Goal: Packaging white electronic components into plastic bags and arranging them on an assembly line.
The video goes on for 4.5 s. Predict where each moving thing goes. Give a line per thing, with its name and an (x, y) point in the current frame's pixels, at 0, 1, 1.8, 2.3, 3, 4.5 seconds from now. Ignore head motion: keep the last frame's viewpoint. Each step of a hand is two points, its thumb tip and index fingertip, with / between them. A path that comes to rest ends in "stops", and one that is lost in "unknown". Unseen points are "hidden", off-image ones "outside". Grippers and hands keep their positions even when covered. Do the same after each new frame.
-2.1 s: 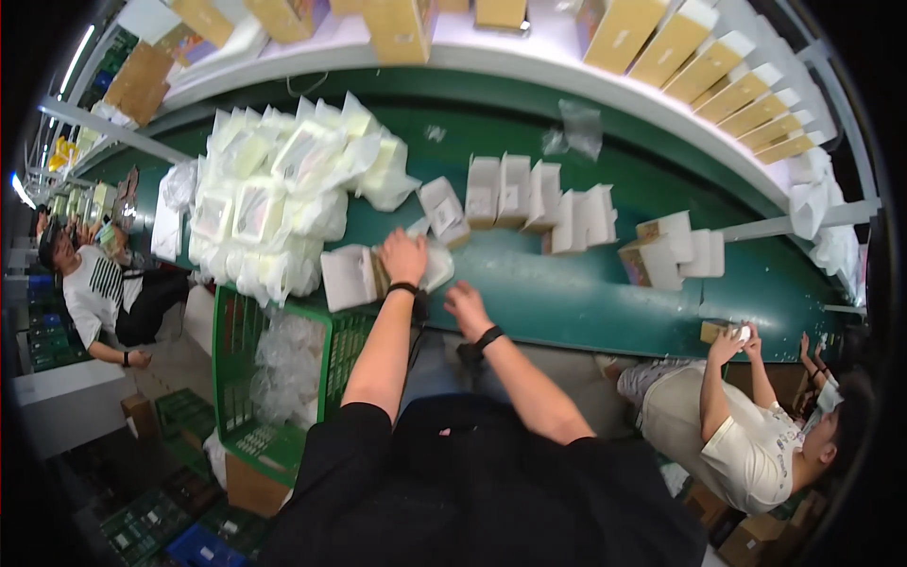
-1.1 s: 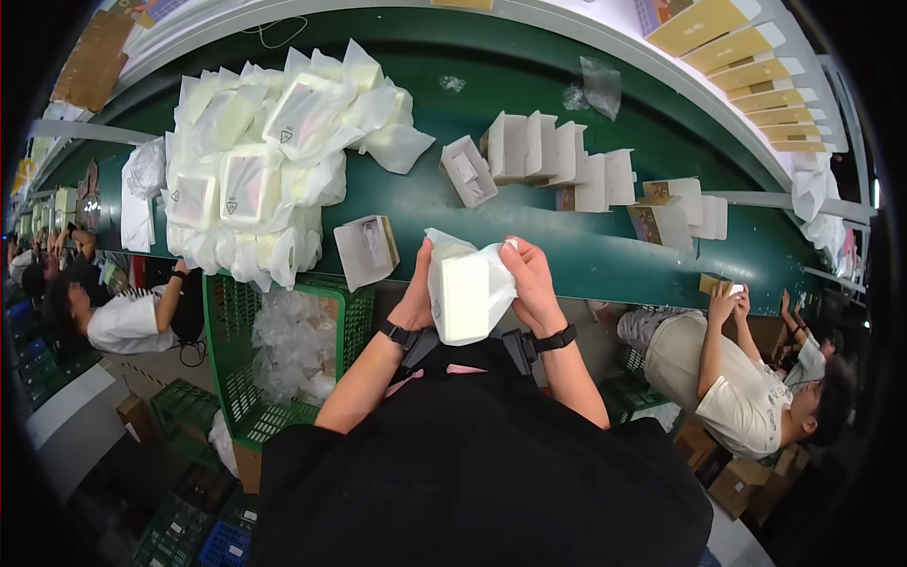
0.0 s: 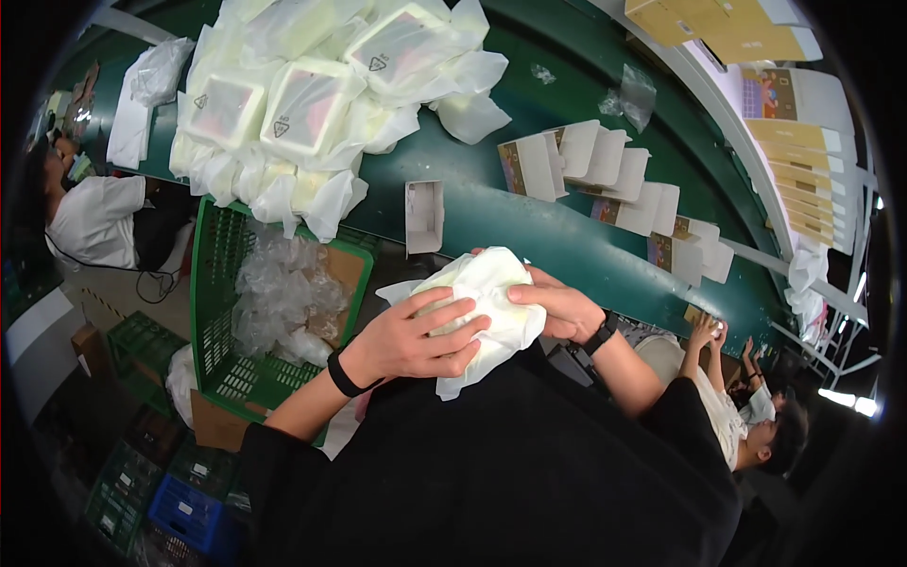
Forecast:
small open cardboard box: (424, 217) (434, 196) (447, 209) (444, 200) (554, 270) (604, 306)
bagged white electronic device: (475, 312) (448, 222) (451, 194) (451, 188) (546, 257) (602, 303)
left hand: (463, 341)/(475, 344) (440, 227)/(406, 187) (441, 219)/(422, 184) (436, 223)/(417, 190) (544, 275)/(550, 233) (612, 317)/(624, 289)
right hand: (507, 279)/(480, 250) (460, 258)/(471, 205) (476, 226)/(468, 193) (434, 240)/(433, 249) (553, 296)/(555, 289) (605, 313)/(638, 300)

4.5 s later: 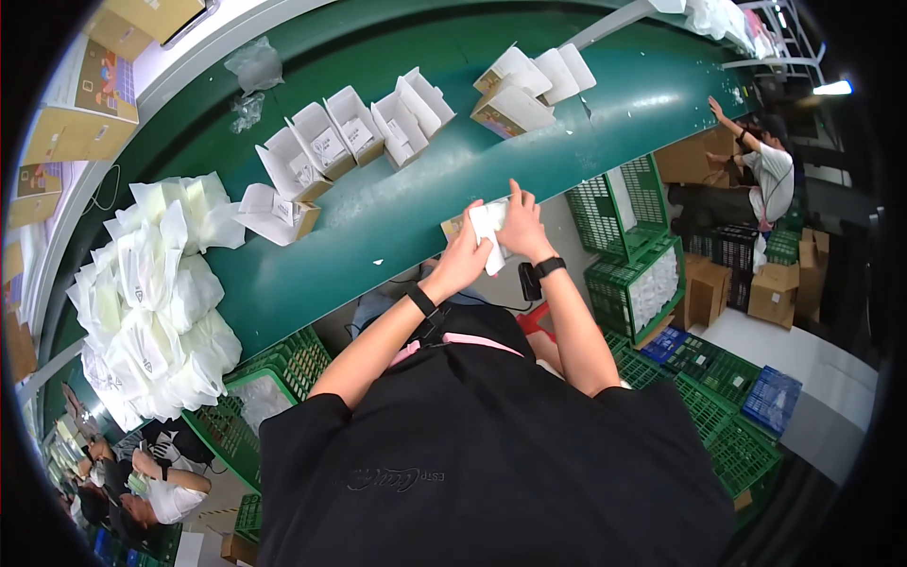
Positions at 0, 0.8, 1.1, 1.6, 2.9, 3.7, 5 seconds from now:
small open cardboard box: (479, 232) (493, 198) (495, 194) (532, 175) (632, 110) stops
bagged white electronic device: (489, 223) (501, 189) (503, 185) (545, 171) hidden (637, 105) (637, 105)
left hand: (485, 241)/(476, 203) (486, 209)/(478, 174) (488, 206)/(479, 173) (557, 177)/(539, 144) (708, 439)/(709, 422) (555, 325)/(533, 317) (529, 287)/(516, 285)
right hand: (496, 231)/(517, 189) (507, 217)/(500, 204) (510, 219)/(499, 214) (554, 205)/(551, 150) (616, 155)/(612, 140) (553, 243)/(535, 237) (536, 192)/(537, 196)

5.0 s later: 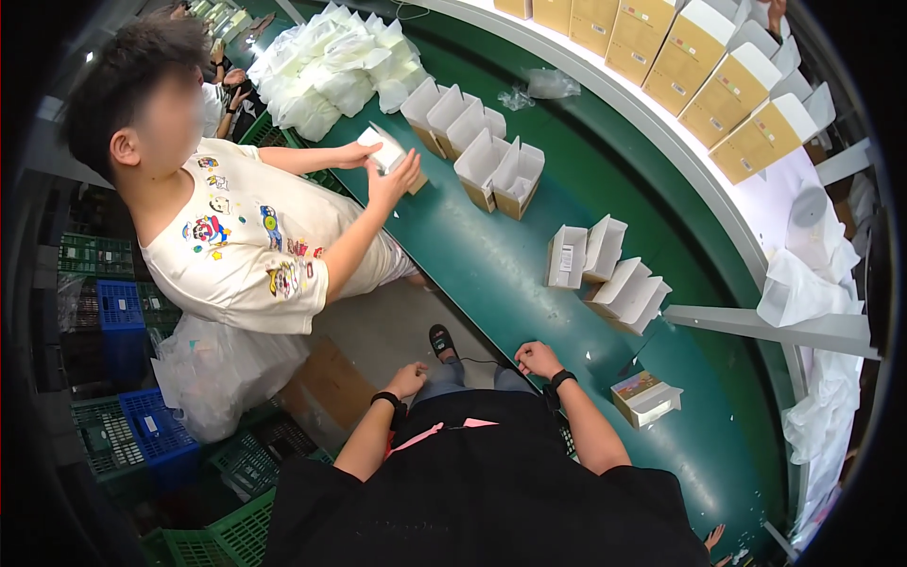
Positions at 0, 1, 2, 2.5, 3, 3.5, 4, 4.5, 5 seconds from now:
small open cardboard box: (393, 159) (526, 294) (646, 438) stops
bagged white electronic device: (383, 150) (528, 304) (675, 450) hidden hidden hidden hidden hidden hidden
left hand: (423, 376)/(425, 367) (497, 307)/(511, 281) (474, 330)/(479, 322) (418, 378)/(422, 373) (364, 376)/(375, 387) (288, 344)/(306, 342) (301, 237)/(306, 233) (384, 65)/(389, 54) (370, 24)/(376, 29)
right hand: (521, 355)/(517, 359) (535, 318)/(542, 312) (673, 446)/(667, 434) (535, 380)/(535, 359) (331, 365)/(330, 355) (271, 284)/(277, 279) (323, 249)/(328, 249) (359, 152)/(362, 149) (406, 85)/(418, 86)

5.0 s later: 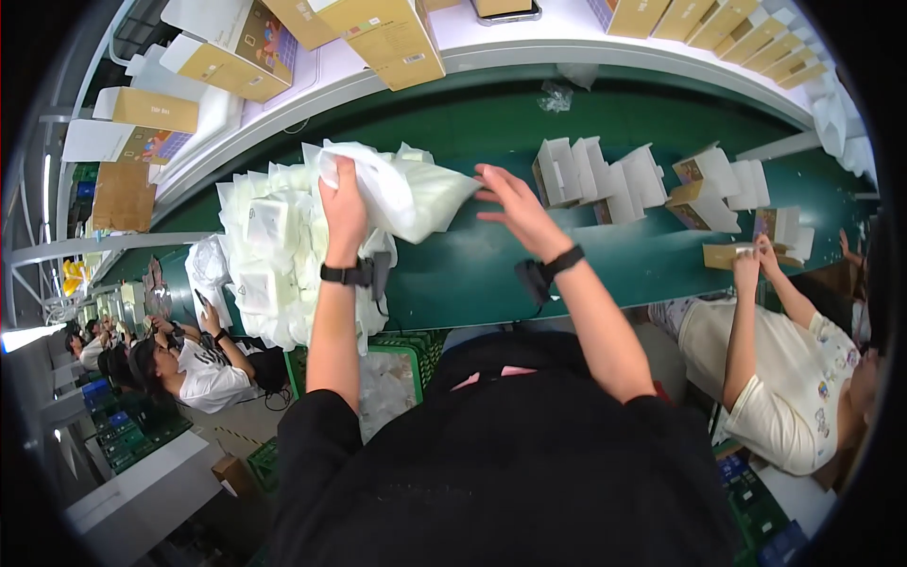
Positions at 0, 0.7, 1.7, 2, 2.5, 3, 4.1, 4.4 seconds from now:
small open cardboard box: (556, 172) (556, 172) (526, 218) (525, 252) (530, 237) (537, 248) (660, 252) (660, 254)
bagged white electronic device: (401, 191) (503, 263) (555, 181) (541, 222) (540, 217) (548, 241) (678, 248) (676, 257)
small open cardboard box: (588, 170) (588, 170) (588, 170) (588, 170) (588, 170) (588, 170) (532, 202) (457, 289)
left hand: (345, 158)/(355, 157) (470, 272)/(467, 249) (532, 211)/(515, 189) (524, 234)/(509, 214) (534, 256)/(513, 224) (538, 256)/(527, 226) (524, 222)/(510, 195) (454, 309)/(435, 276)
right hand: (480, 187)/(472, 176) (514, 295)/(536, 218) (557, 213)/(597, 182) (542, 253)/(573, 212) (544, 239)/(570, 212) (544, 260)/(558, 214) (670, 281)/(679, 257) (513, 194)/(501, 169)

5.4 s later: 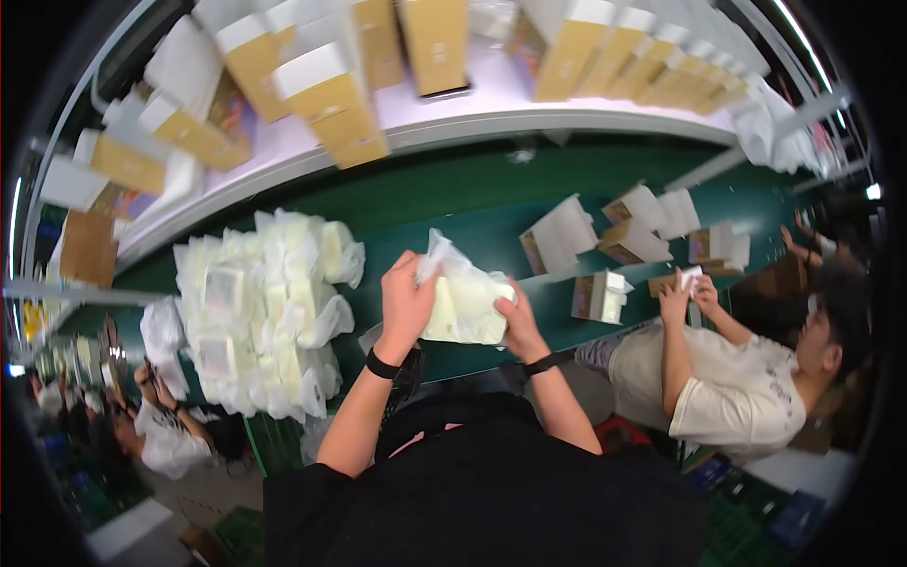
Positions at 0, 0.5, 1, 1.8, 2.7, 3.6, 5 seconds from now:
small open cardboard box: (390, 346) (374, 347) (374, 347) (393, 349) (427, 343) (586, 303) (586, 303)
bagged white electronic device: (462, 298) (449, 274) (419, 333) (393, 338) (431, 336) (608, 292) hidden
small open cardboard box: (547, 245) (547, 245) (547, 245) (547, 245) (547, 245) (527, 248) (376, 346)
left hand: (439, 268)/(428, 250) (413, 280)/(408, 275) (421, 360)/(412, 354) (393, 348)/(380, 328) (416, 348)/(423, 349) (516, 271)/(498, 244) (408, 343)/(421, 329)
right hand: (490, 302)/(486, 278) (447, 293)/(476, 256) (428, 356)/(455, 308) (400, 350)/(410, 315) (453, 351)/(449, 330) (594, 330)/(602, 313) (413, 366)/(413, 352)

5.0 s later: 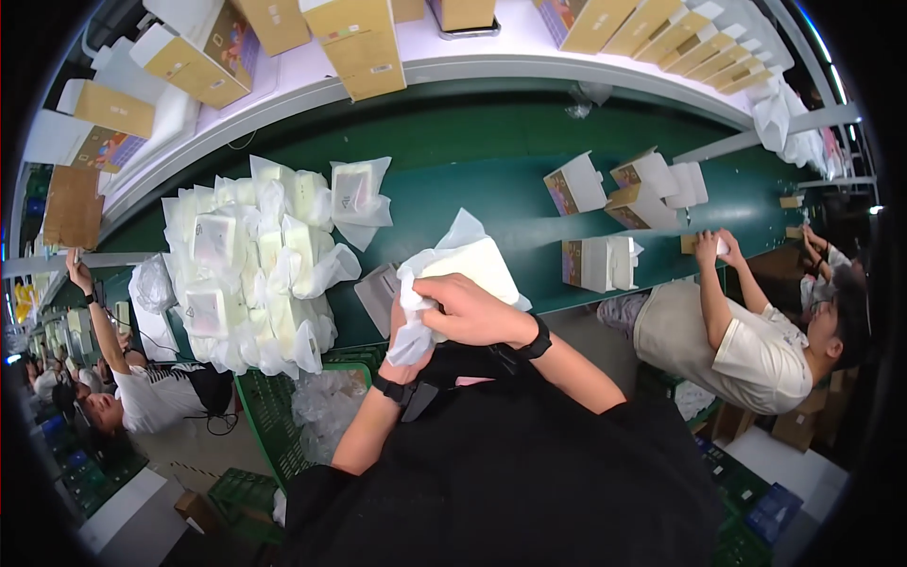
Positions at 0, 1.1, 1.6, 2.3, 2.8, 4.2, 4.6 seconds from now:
small open cardboard box: (378, 298) (377, 295) (383, 276) (410, 277) (533, 255) (549, 263) hidden
bagged white electronic device: (456, 281) (428, 279) (391, 288) (410, 272) (547, 253) (563, 261) hidden
bagged white electronic device: (359, 196) (359, 196) (359, 196) (359, 196) (359, 196) (362, 190) (374, 230)
left hand: (408, 296)/(421, 281) (392, 307)/(362, 280) (398, 304)/(371, 281) (420, 300)/(408, 275) (531, 274)/(531, 262) (373, 341)/(346, 327) (372, 244)/(338, 205)
right hand: (418, 320)/(417, 305) (442, 282)/(466, 240) (416, 304)/(420, 255) (427, 295)/(428, 282) (536, 300)/(543, 270) (380, 212)/(387, 210) (418, 168)/(408, 186)

